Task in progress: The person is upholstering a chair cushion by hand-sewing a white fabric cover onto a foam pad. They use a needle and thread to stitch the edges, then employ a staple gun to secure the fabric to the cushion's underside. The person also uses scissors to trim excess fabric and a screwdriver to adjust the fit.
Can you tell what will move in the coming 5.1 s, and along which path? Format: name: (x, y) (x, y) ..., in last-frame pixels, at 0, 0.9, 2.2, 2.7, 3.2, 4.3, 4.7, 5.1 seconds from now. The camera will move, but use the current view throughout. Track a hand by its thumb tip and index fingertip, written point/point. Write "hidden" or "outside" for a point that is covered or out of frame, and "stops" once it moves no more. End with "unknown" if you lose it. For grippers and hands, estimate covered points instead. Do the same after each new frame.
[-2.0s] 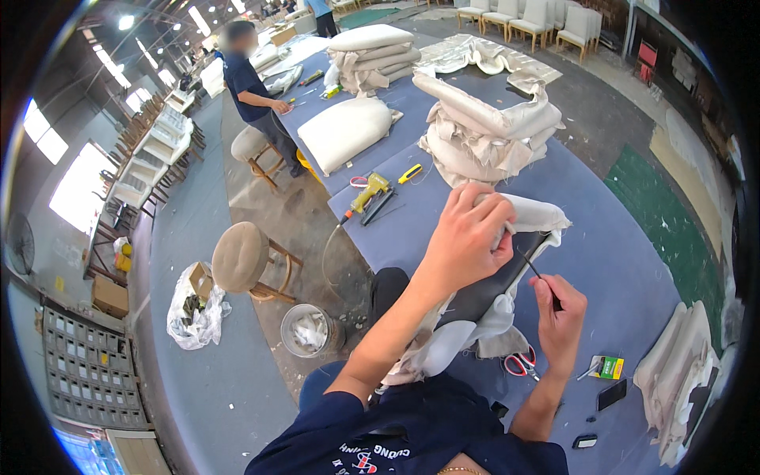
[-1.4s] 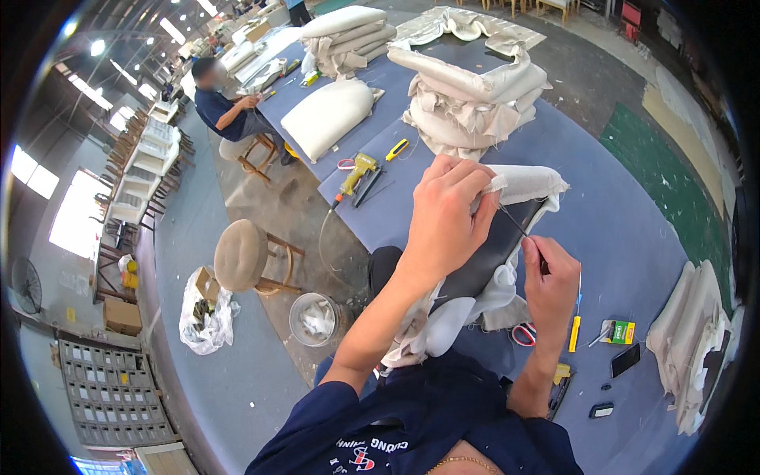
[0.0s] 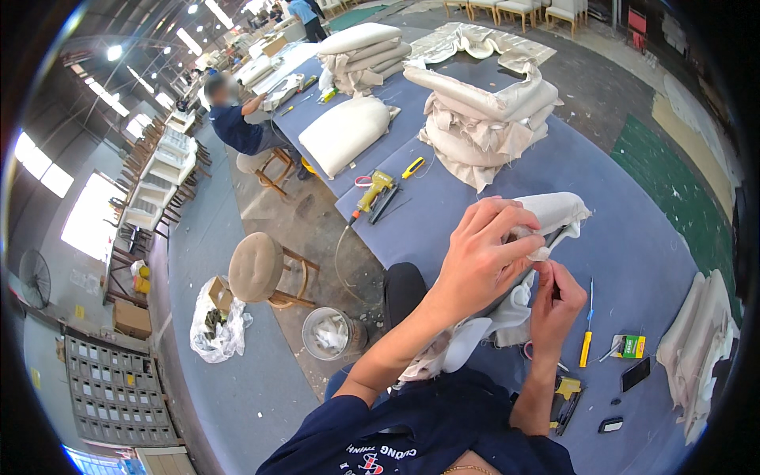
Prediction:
white fabric chair cushion with black underside: (499, 279) (541, 283) (539, 307) (545, 314) (568, 304) (549, 284) (535, 270) (549, 264)
yellow pneumatic staple gun: (566, 400) (566, 400) (566, 400) (566, 400) (566, 400) (562, 397) (597, 348) (622, 290)
left hand: (527, 259)/(539, 244) (539, 307)/(550, 256) (558, 375)/(573, 309) (560, 385)/(573, 320) (550, 351)/(548, 273) (619, 256)/(615, 222) (623, 209)/(596, 205) (612, 230)/(618, 205)
right hand: (543, 261)/(542, 264) (564, 315)/(573, 308) (576, 386)/(592, 367) (572, 403)/(591, 369) (609, 351)/(604, 351) (546, 404)/(571, 395) (582, 342)/(592, 334) (597, 288)/(605, 288)

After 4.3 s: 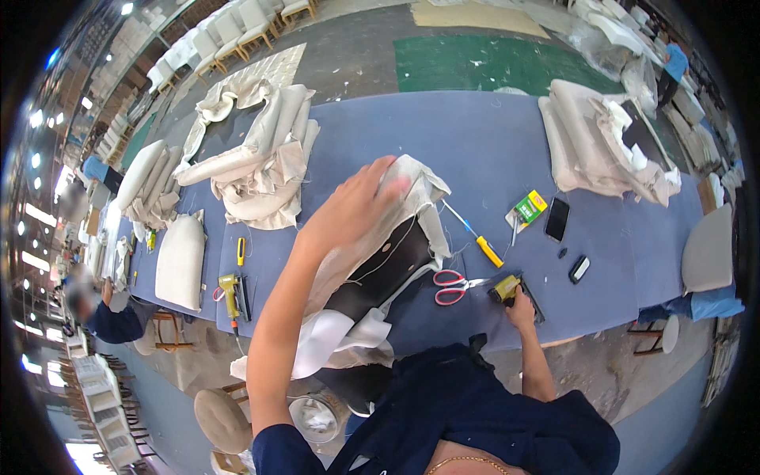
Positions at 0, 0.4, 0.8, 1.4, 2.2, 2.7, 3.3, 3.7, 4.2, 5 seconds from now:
white fabric chair cushion with black underside: (368, 267) (357, 261) (357, 250) (359, 258) (347, 255) (351, 259) (351, 258) (349, 263) (352, 269) (350, 271)
yellow pneumatic staple gun: (513, 294) (478, 257) (439, 208) (443, 200) (432, 212) (422, 219) (427, 237) (422, 234) (413, 254) (422, 264)
left hand: (404, 187)/(385, 159) (385, 142)/(368, 158) (389, 168)/(378, 143) (391, 179)/(393, 136) (373, 162)/(371, 159) (368, 199)/(378, 149) (363, 179)/(364, 167) (360, 208)/(357, 170) (359, 228)/(372, 169) (353, 222)/(351, 200)
right hand: (507, 311)/(519, 285) (463, 263)/(467, 248) (424, 220)/(434, 210) (424, 211)/(430, 198) (413, 226)/(420, 217) (402, 234)/(414, 220) (404, 253)/(411, 240) (396, 249)/(406, 232) (388, 271)/(397, 252) (396, 275)/(401, 262)

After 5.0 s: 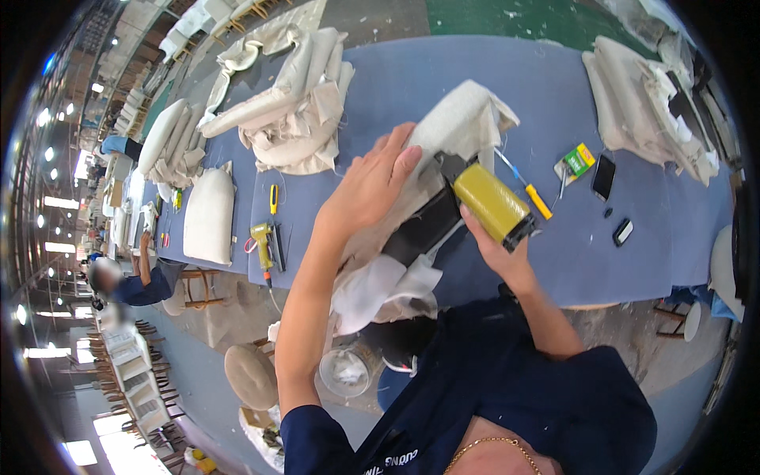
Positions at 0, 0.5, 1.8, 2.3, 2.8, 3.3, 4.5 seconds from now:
white fabric chair cushion with black underside: (410, 208) (412, 211) (437, 199) (444, 208) (483, 247) (493, 249) (426, 235)
yellow pneumatic staple gun: (487, 204) (458, 233) (565, 245) stops
yellow and blue screwdriver: (530, 191) (530, 191) (506, 161) (592, 206) (681, 143) (730, 206) (548, 172)
left hand: (416, 151)/(409, 129) (396, 202)/(404, 130) (438, 237)/(433, 155) (522, 125)/(516, 115) (562, 132)/(551, 136) (569, 133)/(556, 137) (373, 124)/(356, 98)
right hand: (458, 214)/(464, 201) (436, 246)/(440, 229) (514, 182)/(520, 174) (588, 207)/(592, 209) (673, 129)/(666, 115) unknown

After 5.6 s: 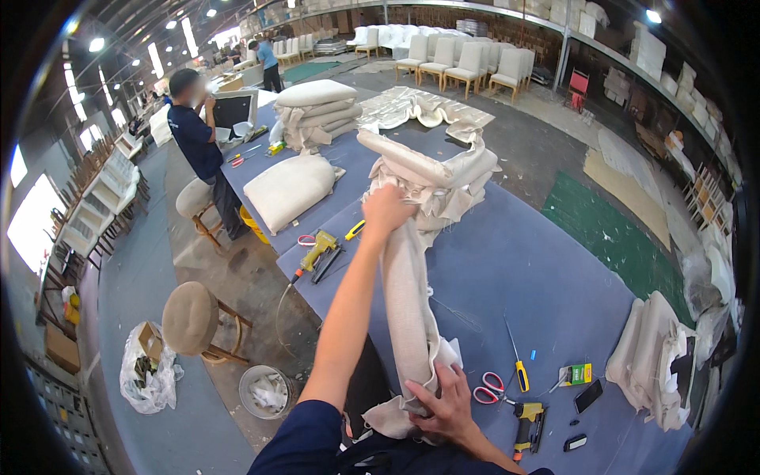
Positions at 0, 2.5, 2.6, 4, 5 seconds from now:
white fabric chair cushion with black underside: (410, 315) (462, 299) stops
red and white scissors: (494, 391) (491, 410) (493, 412) (437, 421) (438, 414)
right hand: (412, 415)/(407, 384) (468, 425)/(473, 418) (471, 422)/(483, 418) (431, 404)/(409, 416) (433, 392)/(408, 405)

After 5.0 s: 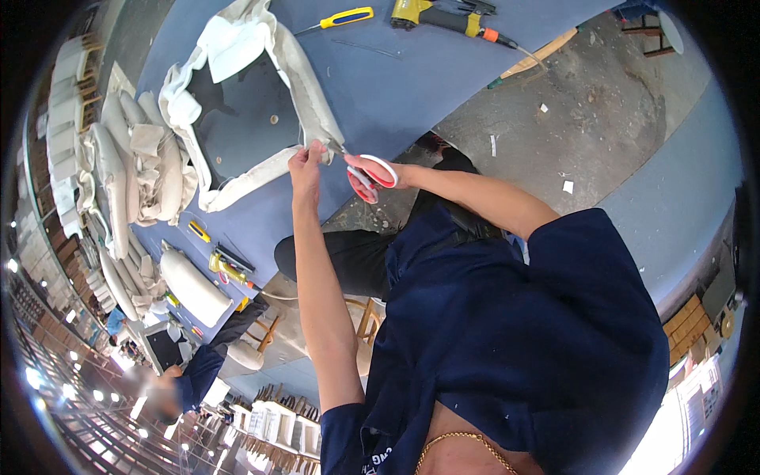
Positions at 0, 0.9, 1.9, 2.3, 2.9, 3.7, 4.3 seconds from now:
white fabric chair cushion with black underside: (243, 107) (243, 107) (243, 107) (243, 107) (243, 100) (274, 128) (265, 128)
red and white scissors: (363, 170) (358, 157) (409, 36) (410, 41) (406, 49) stops
small fabric scrap: hidden (327, 153) (405, 257) hidden hidden hidden hidden
left hand: (317, 139)/(324, 150) (318, 146)/(325, 152) (402, 265)/(402, 261) (382, 270)/(383, 265) (250, 160)/(266, 168) (344, 160)/(350, 158) (382, 117)/(362, 83)
right hand: (346, 155)/(365, 185) (335, 148)/(364, 171) (420, 45)/(414, 32) (384, 39)/(396, 27) (338, 98)/(351, 99) (380, 73)/(398, 68) (396, 96)/(390, 86)

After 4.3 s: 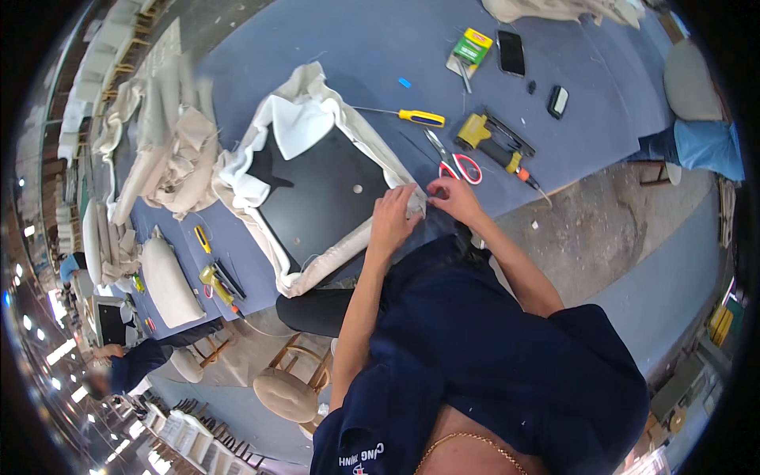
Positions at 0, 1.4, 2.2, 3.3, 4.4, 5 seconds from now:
left hand: (418, 217)/(415, 184) (421, 188)/(420, 177) (422, 172)/(416, 173) (420, 185)/(418, 175) (414, 164)/(410, 167) (417, 166)/(413, 165)
right hand: (432, 201)/(431, 191) (426, 187)/(424, 176) (422, 186)/(424, 173) (425, 186)/(426, 177) (421, 174)/(421, 170) (483, 159)/(483, 134)

